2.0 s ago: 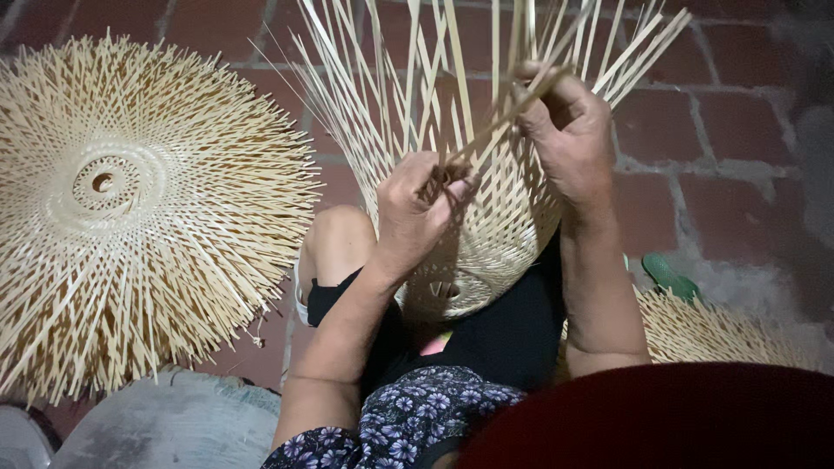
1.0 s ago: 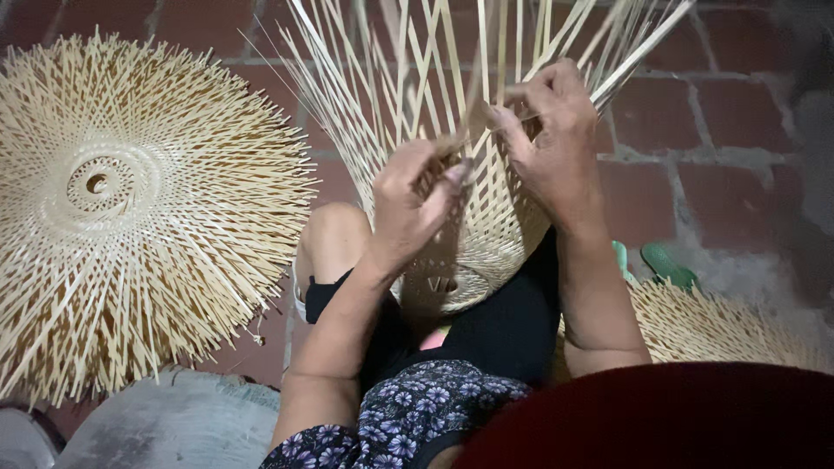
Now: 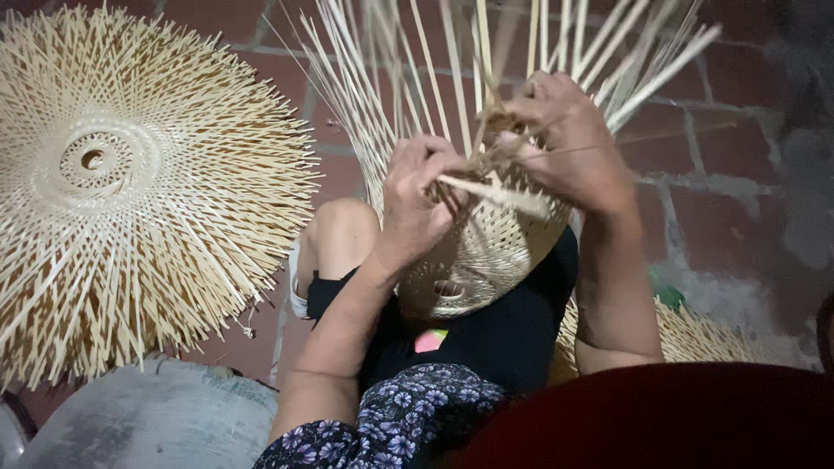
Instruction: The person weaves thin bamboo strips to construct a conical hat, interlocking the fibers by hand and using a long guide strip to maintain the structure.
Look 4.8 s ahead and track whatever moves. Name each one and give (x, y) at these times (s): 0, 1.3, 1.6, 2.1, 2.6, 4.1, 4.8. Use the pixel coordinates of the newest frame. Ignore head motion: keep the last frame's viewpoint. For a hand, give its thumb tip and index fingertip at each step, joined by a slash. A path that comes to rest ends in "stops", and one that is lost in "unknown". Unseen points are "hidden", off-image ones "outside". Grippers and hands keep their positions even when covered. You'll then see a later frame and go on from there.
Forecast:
partly woven conical bamboo hat: (480, 195) (476, 195) (476, 193) (475, 192) (466, 189) (487, 189) (498, 192)
left hand: (482, 183)/(466, 170) (470, 184)/(464, 176) (473, 182)/(468, 172) (463, 170)/(455, 166) (410, 145)/(403, 144) (487, 172)/(469, 145) (531, 186)/(525, 163)
right hand: (495, 142)/(499, 134) (468, 134)/(478, 119) (467, 141)/(478, 107) (485, 128)/(496, 110) (496, 115)/(511, 124) (560, 144)/(565, 137) (564, 141)/(587, 119)

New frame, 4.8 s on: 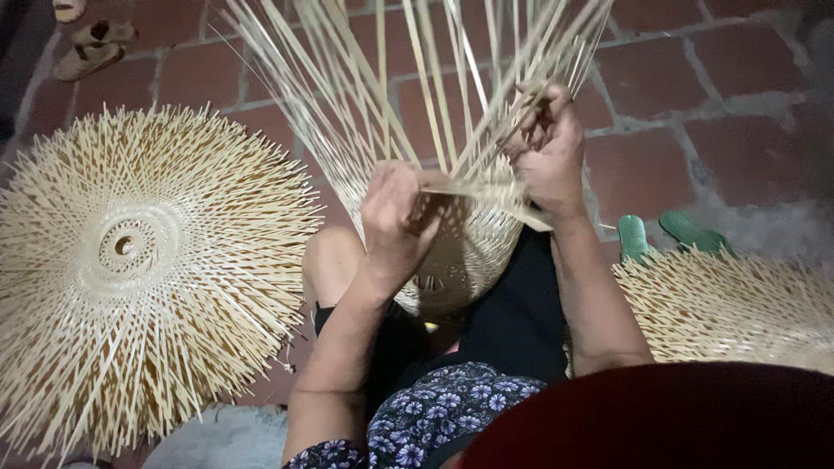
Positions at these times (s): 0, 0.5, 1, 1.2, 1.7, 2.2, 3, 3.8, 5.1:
partly woven conical bamboo hat: (448, 198) (445, 197) (441, 199) (440, 197) (442, 199) (445, 196) (440, 194) (440, 195) (430, 206)
left hand: (473, 186)/(453, 169) (471, 195)/(456, 161) (473, 186)/(457, 167) (481, 191)/(454, 177) (476, 185)/(464, 167) (470, 201)/(466, 184) (456, 190)/(451, 176) (459, 185)/(452, 179) (424, 199)/(414, 199)
right hand: (506, 130)/(522, 103) (520, 135)/(521, 109) (527, 172)/(533, 164) (519, 149)/(521, 148) (504, 122)/(536, 93) (470, 149)/(481, 110) (482, 138)/(492, 126) (457, 147)/(466, 140) (479, 118)/(480, 105)

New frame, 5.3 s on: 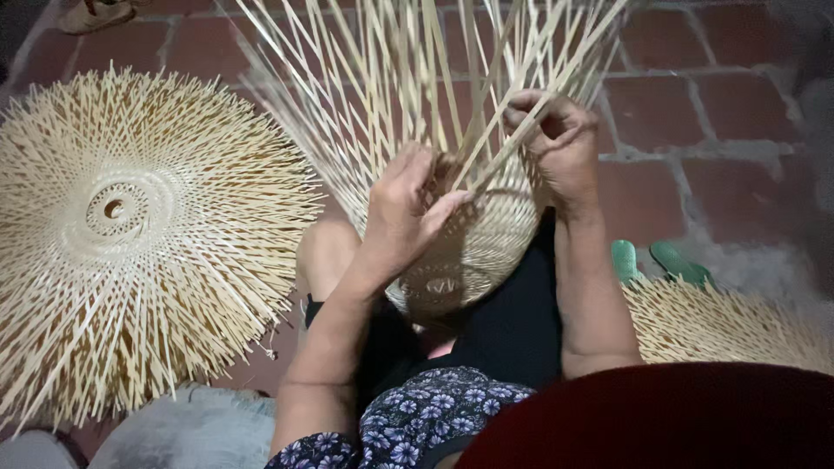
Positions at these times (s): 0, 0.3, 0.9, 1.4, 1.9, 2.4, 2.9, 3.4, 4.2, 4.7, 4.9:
left hand: (464, 194)/(441, 162) (483, 198)/(469, 154) (494, 190)/(480, 175) (490, 184)/(477, 179) (482, 186)/(481, 180) (464, 164)/(454, 149) (445, 173)/(426, 138) (470, 181)/(456, 173) (453, 182)/(447, 171) (450, 171)/(437, 165) (449, 168)/(440, 169)
right hand: (512, 117)/(514, 99) (508, 132)/(507, 116) (526, 157)/(530, 139) (508, 120)/(519, 97) (469, 135)/(473, 125) (489, 114)/(504, 118) (502, 112)/(512, 93) (474, 130)/(471, 125) (468, 120)/(473, 113) (466, 153)/(469, 135) (479, 121)/(489, 116)

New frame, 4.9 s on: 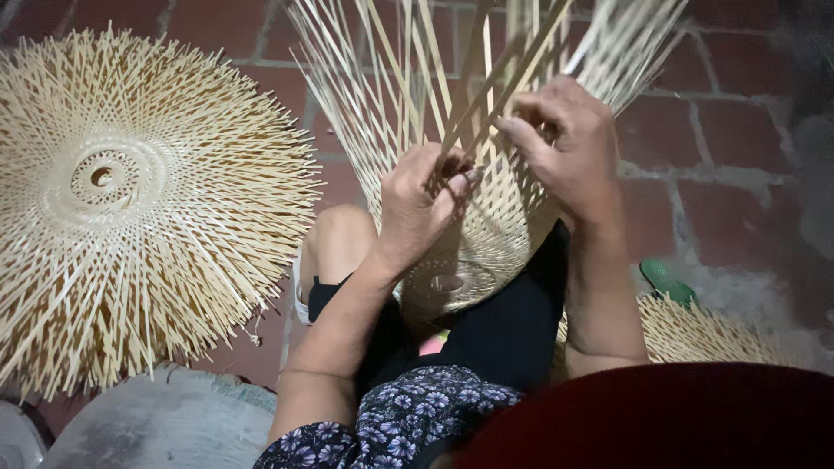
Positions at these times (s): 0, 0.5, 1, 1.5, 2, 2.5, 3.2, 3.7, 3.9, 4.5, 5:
left hand: (471, 166)/(460, 166) (466, 183)/(459, 167) (462, 168)/(445, 167) (412, 148)/(404, 143) (467, 182)/(455, 160) (496, 182)/(488, 152) (494, 185)/(491, 165) (487, 180)/(478, 168) (492, 189)/(488, 178) (479, 181)/(476, 168) (485, 193)/(481, 177)
right hand: (505, 122)/(515, 118) (489, 128)/(485, 120) (481, 134)/(487, 127) (484, 109)/(493, 119) (541, 126)/(539, 130) (541, 137)/(547, 122) (540, 163)/(549, 149) (514, 135)/(526, 131) (492, 146)/(498, 125) (511, 110)/(526, 82) (493, 134)/(504, 100)

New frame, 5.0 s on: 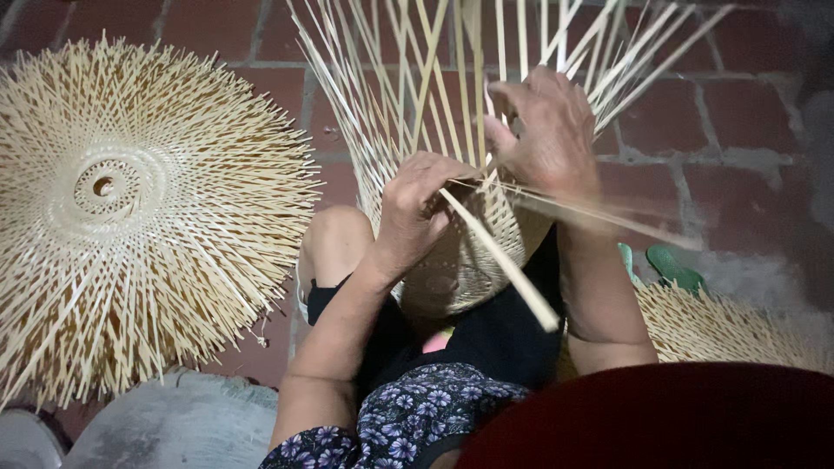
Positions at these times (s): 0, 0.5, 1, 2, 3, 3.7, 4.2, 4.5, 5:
left hand: (479, 191)/(474, 176) (472, 179)/(465, 170) (464, 176)/(450, 163) (461, 182)/(457, 167) (415, 144)/(414, 143) (483, 186)/(470, 159) (476, 177)/(464, 171) (478, 178)/(471, 167) (471, 180)/(465, 168)
right hand: (487, 131)/(497, 96) (488, 147)/(485, 131) (522, 154)/(520, 147) (472, 134)/(468, 97) (515, 97)/(503, 101) (505, 125)/(510, 115) (528, 138)/(534, 111) (508, 113)/(526, 70) (472, 137)/(475, 105)

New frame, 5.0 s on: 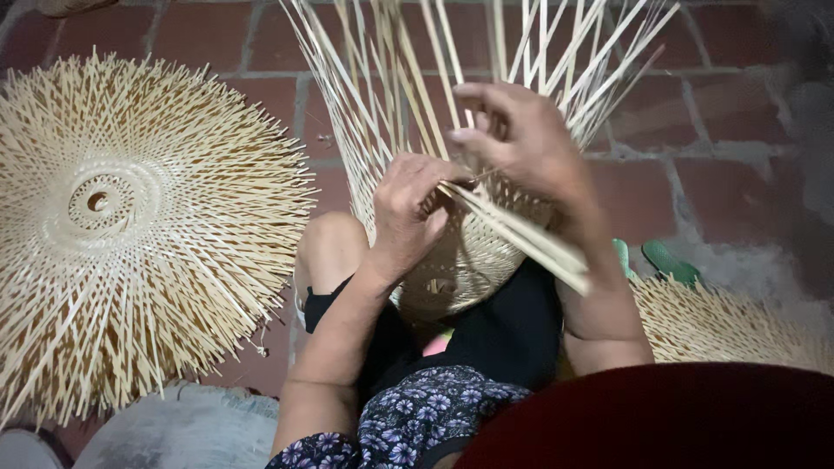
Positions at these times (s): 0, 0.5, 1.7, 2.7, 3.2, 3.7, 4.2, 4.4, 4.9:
left hand: (467, 182)/(460, 170) (462, 176)/(454, 159) (404, 136)/(384, 110) (470, 175)/(447, 136) (471, 178)/(464, 167) (471, 175)/(462, 164) (465, 174)/(457, 170) (460, 171)/(442, 162) (411, 144)/(394, 110)
right hand: (466, 139)/(468, 108) (484, 102)/(495, 65) (478, 105)/(477, 107) (499, 108)/(503, 89) (462, 134)/(475, 128) (485, 114)/(513, 63) (454, 135)/(464, 104) (496, 152)/(498, 148) (489, 102)/(492, 105)

